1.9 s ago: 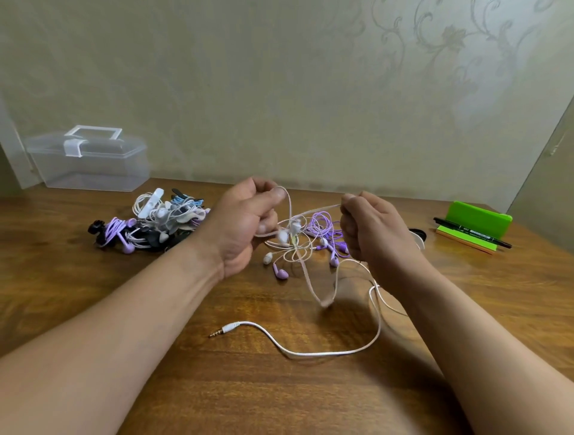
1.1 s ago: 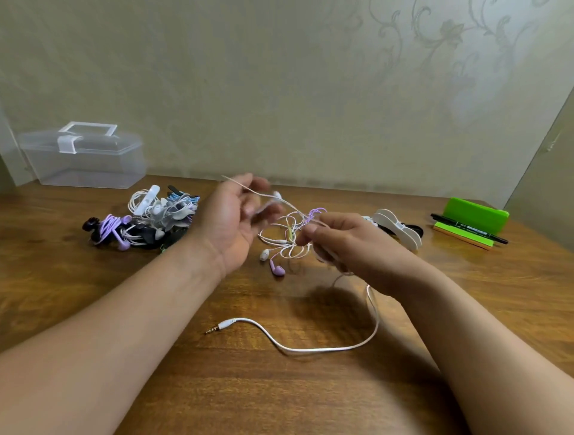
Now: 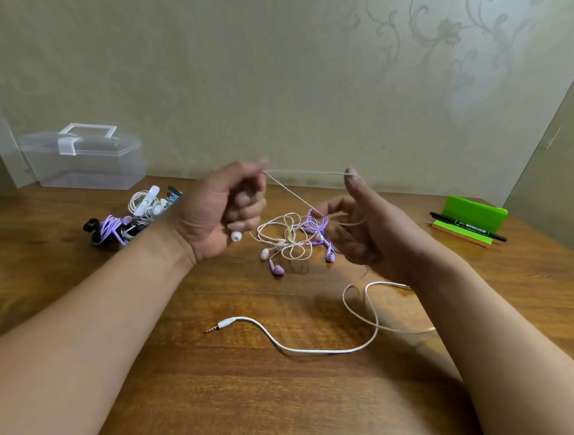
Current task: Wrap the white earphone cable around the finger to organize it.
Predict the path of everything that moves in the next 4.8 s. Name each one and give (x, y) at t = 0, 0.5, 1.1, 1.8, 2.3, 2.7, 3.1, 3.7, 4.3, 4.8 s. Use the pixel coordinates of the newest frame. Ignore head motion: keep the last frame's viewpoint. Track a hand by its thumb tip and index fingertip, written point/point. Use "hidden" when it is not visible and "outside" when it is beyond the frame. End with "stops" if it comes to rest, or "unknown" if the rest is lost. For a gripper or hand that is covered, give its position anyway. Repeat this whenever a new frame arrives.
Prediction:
white earphones: (314, 208) (291, 204) (289, 207) (306, 259) (307, 260) (299, 225) (293, 219) (306, 232) (302, 228) (314, 236)
left hand: (265, 165)/(260, 186) (237, 148)/(245, 158) (224, 136)/(228, 149) (310, 213)/(312, 229) (313, 246)/(327, 258) (305, 215)/(325, 184) (292, 211)/(301, 179) (297, 229)/(323, 223) (299, 229)/(319, 221) (317, 242)/(333, 245)
right hand: (342, 176)/(315, 214) (296, 262)/(309, 262) (292, 237)/(328, 261) (312, 187)/(294, 212) (323, 201)/(334, 216) (316, 206)/(309, 219) (301, 219)/(294, 230) (310, 221)/(310, 234) (321, 210)/(321, 219) (329, 204)/(325, 208)

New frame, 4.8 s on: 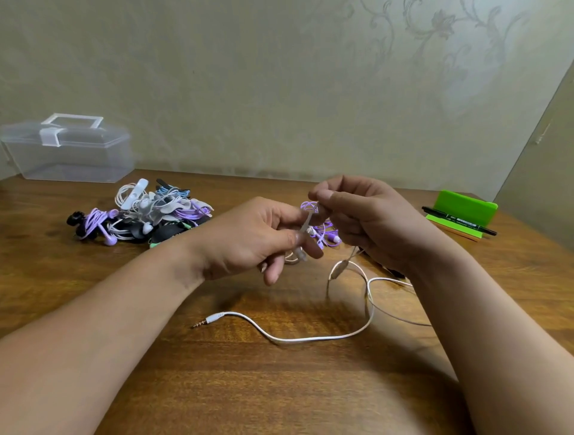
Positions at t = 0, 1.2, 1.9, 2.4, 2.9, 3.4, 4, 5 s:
white earphones: (305, 229) (288, 229) (289, 208) (256, 177) (287, 231) (289, 202) (276, 188) (275, 191)
left hand: (308, 235)/(325, 238) (293, 230)/(312, 224) (295, 213)/(307, 186) (255, 175)/(255, 150) (277, 233)/(304, 232) (287, 206)/(307, 191) (274, 199)/(288, 181) (273, 197)/(287, 177)
right hand: (320, 196)/(316, 201) (307, 211)/(308, 211) (306, 201)/(302, 221) (288, 219)/(275, 239) (311, 199)/(314, 216) (302, 206)/(291, 208) (287, 226)/(286, 242) (286, 227)/(280, 239)

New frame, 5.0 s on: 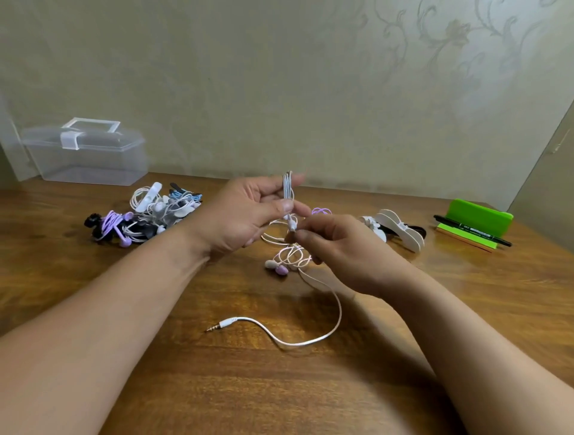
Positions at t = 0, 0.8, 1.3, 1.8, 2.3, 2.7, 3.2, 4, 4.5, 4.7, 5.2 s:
white earphones: (288, 197) (317, 239) (293, 211) (310, 229) (314, 244) (317, 220) (290, 210) (287, 195) (291, 214) stops
left hand: (286, 204)/(300, 184) (317, 243)/(333, 253) (291, 215)/(304, 200) (306, 235)/(331, 232) (314, 253)/(329, 248) (316, 225)/(339, 213) (286, 221)/(299, 197) (288, 199)/(302, 188) (288, 225)/(303, 219) (287, 231)/(303, 217) (290, 226)/(305, 224)
right hand: (298, 233)/(292, 245) (326, 208)/(321, 222) (298, 237)/(297, 259) (317, 217)/(320, 227) (323, 214)/(324, 217) (315, 214)/(308, 228) (303, 224)/(307, 238) (302, 220)/(296, 244) (303, 243)/(310, 257) (310, 240)/(309, 250) (311, 237)/(310, 250)

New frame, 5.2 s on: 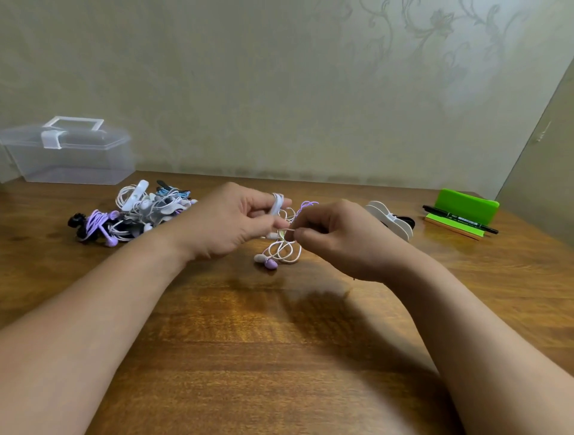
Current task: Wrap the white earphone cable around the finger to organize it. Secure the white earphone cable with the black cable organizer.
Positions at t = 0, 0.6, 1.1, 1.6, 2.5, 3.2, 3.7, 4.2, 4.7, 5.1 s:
white earphones: (276, 211) (293, 207) (280, 198) (292, 213) (288, 203) (278, 187) (283, 190) (316, 192) (278, 177) (286, 198)
black cable organizer: hidden hidden hidden hidden (384, 259) (310, 214) (314, 215) (319, 188) (302, 174) (296, 175)
left hand: (277, 219)/(292, 217) (298, 217)/(322, 213) (282, 206)/(295, 189) (291, 222)/(303, 229) (289, 196)/(296, 210) (267, 185)/(270, 199) (277, 190)/(272, 206) (310, 209)/(299, 206) (302, 163)/(296, 194) (283, 151)/(296, 202)
right hand: (299, 230)/(297, 242) (301, 203)/(291, 209) (291, 221)/(295, 226) (296, 213)/(308, 211) (371, 243)/(380, 251) (302, 203)/(300, 212) (302, 191)/(293, 208) (341, 150)/(314, 187) (315, 191)/(307, 159) (303, 183)/(299, 184)

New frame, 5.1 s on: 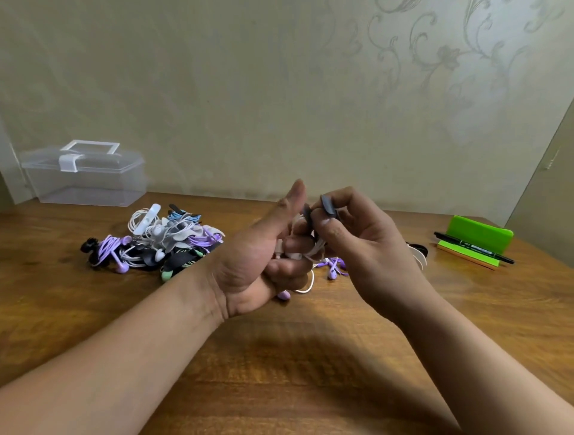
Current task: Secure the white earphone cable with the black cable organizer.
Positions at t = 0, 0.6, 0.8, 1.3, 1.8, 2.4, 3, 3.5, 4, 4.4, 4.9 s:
white earphones: (305, 233) (311, 247) (309, 247) (307, 243) (309, 247) (308, 251) (304, 238) (305, 245) (305, 253) (309, 253) (314, 252)
black cable organizer: (318, 213) (326, 222) (324, 221) (324, 223) (329, 237) (321, 241) (322, 244) (314, 243) (306, 244) (307, 237) (312, 237)
left hand: (303, 187)/(315, 237) (312, 213)/(318, 236) (314, 214)/(319, 233) (304, 213)/(313, 230) (314, 222)/(318, 244) (311, 227)/(312, 246) (300, 228)/(290, 248) (304, 230)/(289, 256) (299, 220)/(289, 248) (300, 236)/(286, 247) (301, 228)/(307, 239)
right hand: (321, 218)/(317, 217) (324, 211)/(313, 215) (322, 212)/(313, 217) (326, 215)/(317, 220) (325, 229)/(335, 233) (323, 234)/(311, 240) (300, 246)/(313, 237) (304, 252)/(302, 214) (320, 239)/(310, 225) (318, 232)/(311, 225) (322, 224)/(319, 234)

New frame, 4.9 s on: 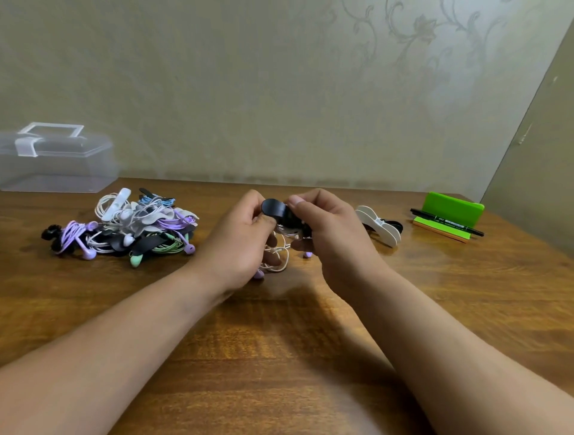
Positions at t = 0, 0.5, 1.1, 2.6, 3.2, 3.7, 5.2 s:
white earphones: (285, 230) (288, 229) (275, 205) (270, 206) (268, 208) (277, 211) (146, 210)
black cable organizer: (283, 214) (296, 226) (278, 208) (275, 217) (275, 221) (274, 222) (145, 201)
left hand: (272, 205)/(277, 217) (282, 209)/(275, 225) (257, 197)/(269, 201) (265, 208)/(274, 184) (270, 203)/(283, 216) (270, 199)/(284, 219) (56, 155)/(69, 156)
right hand: (292, 201)/(290, 211) (300, 200)/(302, 215) (301, 203)/(301, 203) (286, 219)/(281, 227) (287, 216)/(288, 227) (282, 219)/(290, 222) (155, 198)/(156, 195)

